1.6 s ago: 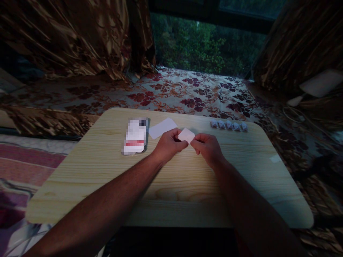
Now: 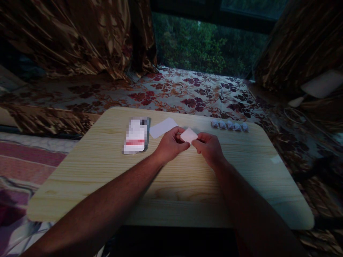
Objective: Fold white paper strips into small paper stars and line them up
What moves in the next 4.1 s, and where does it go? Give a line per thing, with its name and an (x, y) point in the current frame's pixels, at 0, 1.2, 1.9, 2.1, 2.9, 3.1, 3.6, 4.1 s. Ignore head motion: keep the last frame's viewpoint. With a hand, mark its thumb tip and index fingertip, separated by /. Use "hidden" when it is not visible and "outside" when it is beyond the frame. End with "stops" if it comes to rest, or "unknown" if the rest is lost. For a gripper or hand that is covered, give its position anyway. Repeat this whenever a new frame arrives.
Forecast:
small folded white paper: (189, 136) (190, 138) (188, 139) (189, 141) (188, 144) (187, 143) (186, 140) (185, 140)
left hand: (192, 146)/(188, 136) (193, 147)/(189, 138) (190, 148)/(189, 140) (190, 149)/(189, 144) (192, 140)/(189, 142) (190, 138)/(186, 141) (186, 135)/(182, 139) (186, 135)/(182, 138)
right hand: (193, 143)/(196, 145) (192, 143)/(193, 145) (191, 139)/(192, 141) (193, 138)/(194, 141) (190, 141)/(192, 143) (191, 141)/(191, 141) stops

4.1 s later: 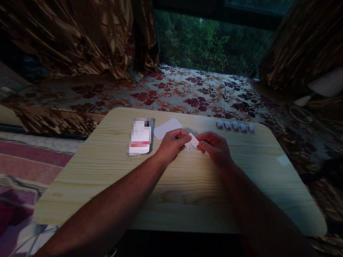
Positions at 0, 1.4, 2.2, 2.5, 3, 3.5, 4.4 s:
small folded white paper: (192, 142) (193, 146) (195, 148) stops
left hand: (193, 137)/(188, 140) (195, 145)/(195, 138) (197, 147)/(195, 141) (197, 147)/(195, 141) (197, 147)/(196, 141) (197, 146)/(196, 142) (197, 142)/(194, 142)
right hand: (200, 143)/(197, 140) (201, 148)/(197, 144) (198, 144)/(198, 145) (198, 144)/(198, 144) (198, 144)/(199, 141) (199, 144)/(199, 141) (197, 144)/(199, 148)

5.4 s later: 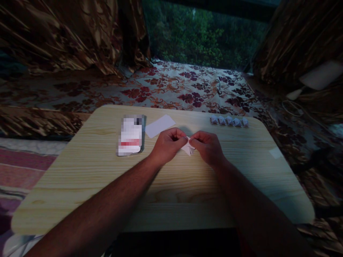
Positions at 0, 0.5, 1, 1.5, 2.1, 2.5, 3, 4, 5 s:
small folded white paper: (188, 146) (188, 147) (187, 146) (188, 146) (188, 147) (188, 147) (187, 147) (188, 143) (190, 140)

